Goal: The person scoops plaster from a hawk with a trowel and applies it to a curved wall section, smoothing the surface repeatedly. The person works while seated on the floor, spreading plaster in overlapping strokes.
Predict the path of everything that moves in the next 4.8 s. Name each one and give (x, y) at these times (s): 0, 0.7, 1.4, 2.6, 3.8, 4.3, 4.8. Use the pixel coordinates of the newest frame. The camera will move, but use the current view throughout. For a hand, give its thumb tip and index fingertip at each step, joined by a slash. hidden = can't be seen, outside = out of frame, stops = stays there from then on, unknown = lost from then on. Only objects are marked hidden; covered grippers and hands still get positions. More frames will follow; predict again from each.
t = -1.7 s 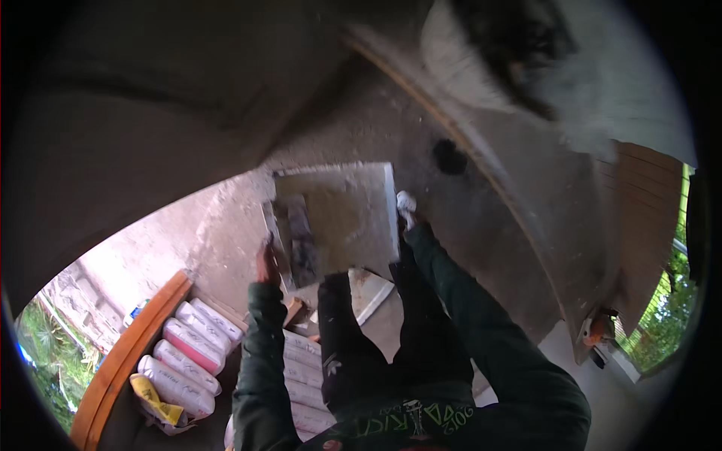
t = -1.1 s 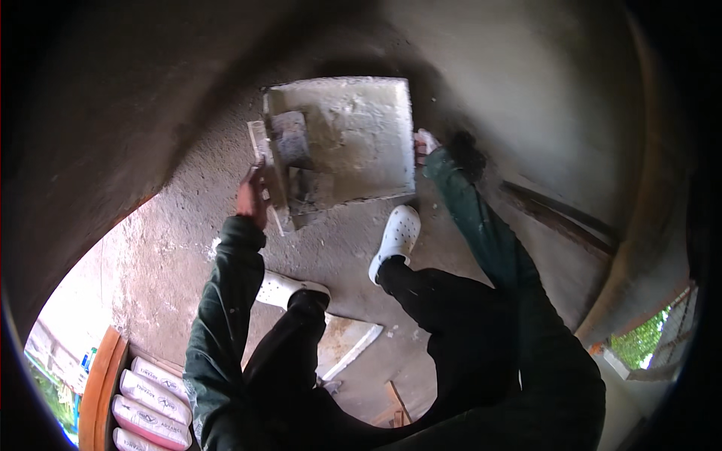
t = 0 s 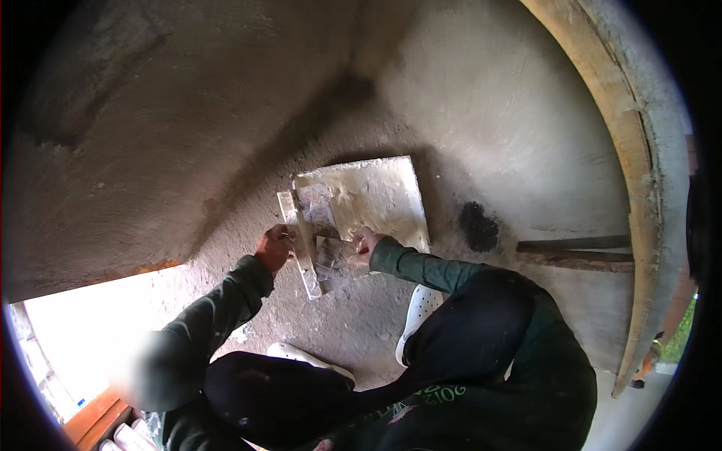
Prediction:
square plaster tray: (363, 211) (364, 221) (348, 216) (351, 236) stops
large rectangular plastering trowel: (311, 240) (313, 225) (295, 224) (308, 216) (289, 241) (296, 195) (268, 256)
small metal putty scraper: (337, 255) (341, 244) (332, 243) (360, 217) (390, 195) (337, 188) (339, 204)
left hand: (289, 241)/(295, 231) (290, 223)/(294, 215) (271, 225)/(277, 212) (280, 209)/(292, 211) (272, 245)/(273, 228) (273, 189)/(273, 157) (247, 245)/(250, 233)
right hand: (349, 262)/(357, 239) (365, 229)/(370, 236) (402, 189)/(400, 182) (375, 206)/(376, 207) (392, 189)/(393, 181) (339, 196)/(337, 180) (338, 199)/(340, 187)

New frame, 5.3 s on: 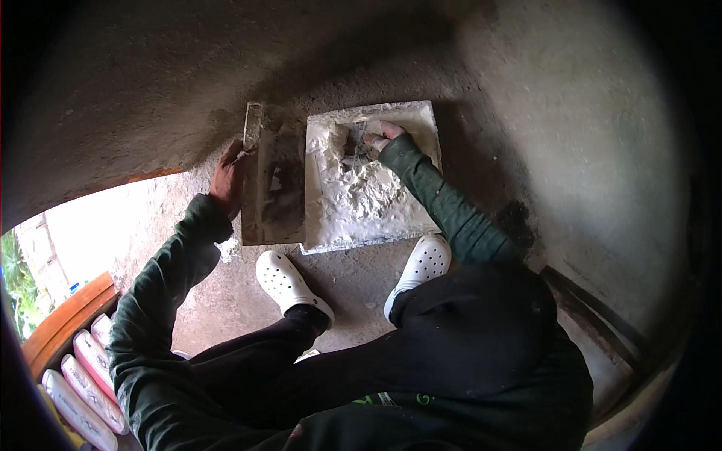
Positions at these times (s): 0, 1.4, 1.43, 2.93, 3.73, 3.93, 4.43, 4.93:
large rectangular plastering trowel: (274, 175) (325, 176) (324, 177) (447, 60) (501, 6) outside outside (458, 58)
small metal putty scraper: (361, 142) (433, 140) (427, 138) (490, 239) (491, 244) (492, 241) (489, 238) (484, 240)
left hand: (252, 167)/(262, 155) (304, 144)/(316, 142) (304, 143)/(316, 142) (441, 42)/(431, 36) outside outside outside (446, 42)/(438, 37)
right hand: (360, 137)/(364, 132) (463, 151)/(452, 144) (455, 147)/(443, 139) (527, 250)/(520, 229) (525, 250)/(518, 225) (525, 246)/(521, 225) (529, 247)/(520, 220) (520, 251)/(511, 220)

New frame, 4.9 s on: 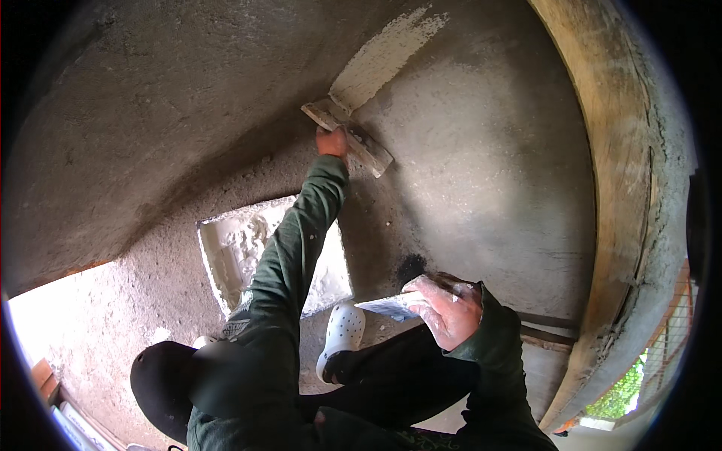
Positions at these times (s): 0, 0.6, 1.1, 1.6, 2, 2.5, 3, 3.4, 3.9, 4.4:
large rectangular plastering trowel: (350, 136) (349, 115) (434, 60) (373, 110) (352, 127) (355, 164) (334, 168) (332, 159) (325, 151) (347, 153)
small metal putty scraper: (390, 306) (387, 306) (387, 310) (441, 218) (389, 142) (448, 96) (441, 130) (415, 149) (374, 195) (373, 168)
left hand: (340, 123)/(333, 117) (349, 100)/(337, 102) (437, 49)/(418, 39) (344, 85)/(357, 76) (327, 100)/(344, 88) (329, 129)/(348, 117) (307, 126)/(327, 125) (302, 112)/(330, 117) (285, 107)/(316, 105) (312, 117)/(352, 111)
right hand: (422, 306)/(409, 286) (420, 307)/(408, 287) (418, 309)/(409, 290) (473, 239)/(465, 216) (397, 178)/(392, 159) (470, 113)/(467, 93) (456, 146)/(457, 133) (430, 176)/(431, 161) (390, 228)/(384, 213) (379, 217)/(371, 190)

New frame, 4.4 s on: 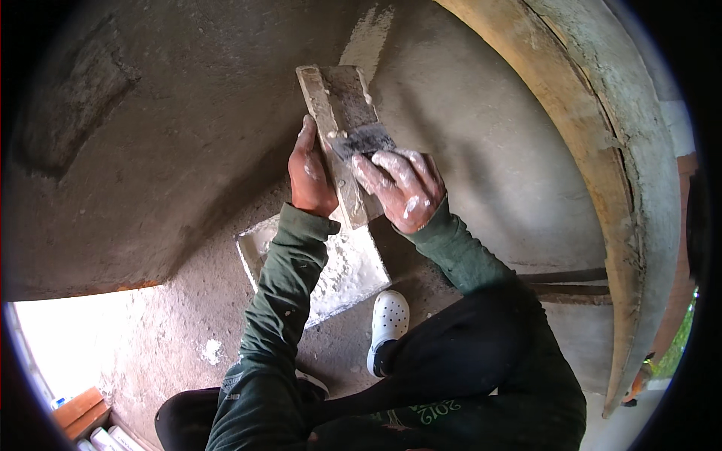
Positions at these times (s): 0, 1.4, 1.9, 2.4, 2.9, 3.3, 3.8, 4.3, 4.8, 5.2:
large rectangular plastering trowel: (344, 141) (358, 155) (355, 142) (350, 145) (364, 126) (353, 130) (366, 114) (395, 66) (359, 111) (397, 58)
small metal putty scraper: (362, 143) (442, 156) (392, 238) (385, 260) (381, 267) stops
left hand: (308, 119)/(339, 107) (330, 138)/(345, 130) (343, 133)/(341, 125) (338, 138)/(335, 132) (359, 120)/(355, 115) (355, 124)/(347, 120) (366, 105)/(355, 102) (399, 58)/(382, 55) (363, 104)/(351, 102) (398, 48)/(376, 48)
right hand: (380, 184)/(364, 160) (453, 153)/(446, 146) (425, 242)/(415, 225) (409, 265)/(398, 251) (402, 269)/(396, 258) (406, 268)/(399, 255) (405, 272)/(397, 259) stops

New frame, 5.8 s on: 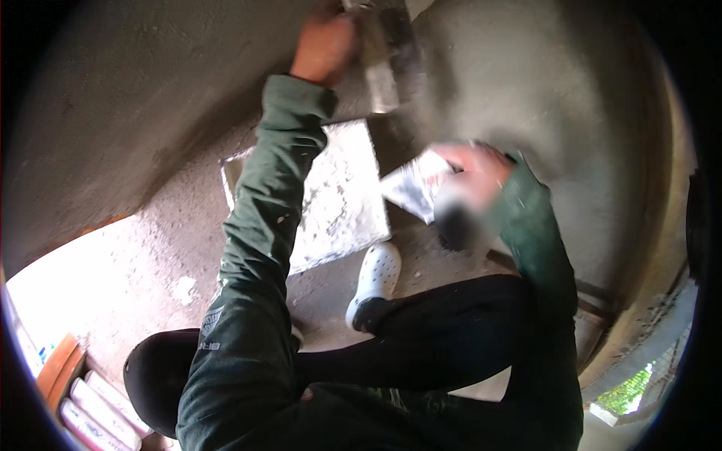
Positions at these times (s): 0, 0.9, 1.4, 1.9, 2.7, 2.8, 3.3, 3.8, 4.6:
large rectangular plastering trowel: (386, 47) (298, 89) (300, 96) (281, 131) (300, 158) (300, 158) (345, 112) (374, 87) (371, 71)
small metal putty scraper: (415, 186) (346, 185) (325, 186) (347, 169) (360, 133) (362, 141) (425, 166) (438, 221) (399, 233)
left hand: (359, 9)/(360, 1) (276, 54)/(286, 41) (278, 72)/(289, 60) (256, 103)/(267, 100) (277, 126)/(291, 107) (276, 125)/(288, 108) (312, 98)/(325, 88) (365, 88)/(363, 80) (376, 72)/(371, 61)
right hand: (428, 179)/(421, 170) (311, 176)/(313, 169) (322, 175)/(329, 169) (358, 162)/(353, 155) (374, 157)/(375, 150) (375, 162)/(376, 155) (440, 178)/(435, 164) (500, 226)/(483, 214) (444, 239)/(419, 211)

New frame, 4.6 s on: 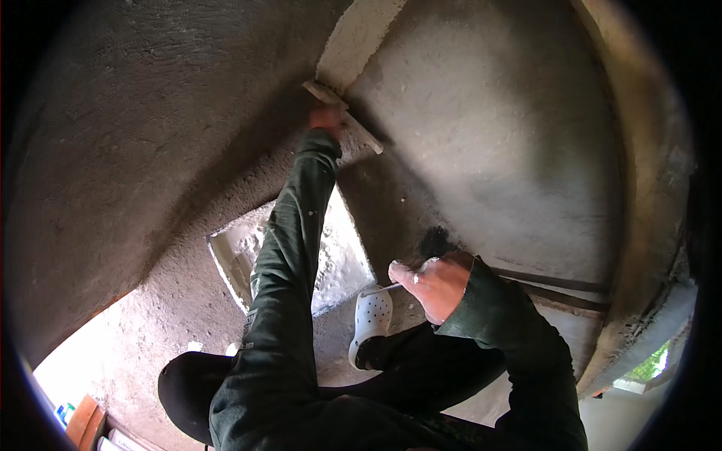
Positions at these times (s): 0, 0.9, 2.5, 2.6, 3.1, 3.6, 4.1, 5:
large rectangular plastering trowel: (343, 116) (356, 134) (341, 118) (351, 105) (422, 50) (379, 95) (364, 121) (356, 140)
small metal putty scraper: (381, 289) (374, 305) (366, 319) (370, 318) (368, 322) (432, 186) (419, 104) (465, 123)
left hand: (348, 117)/(342, 105) (343, 122)/(343, 119) (335, 106)/(327, 99) (348, 92)/(338, 89) (424, 38)/(402, 27) (350, 75)/(353, 60) (339, 100)/(348, 67) (330, 116)/(347, 97)
right hand: (425, 288)/(398, 265) (404, 304)/(386, 285) (394, 311)/(377, 294) (397, 310)/(381, 293) (405, 315)/(383, 299) (461, 206)/(447, 177) (433, 160)/(414, 130) (479, 127)/(473, 112)

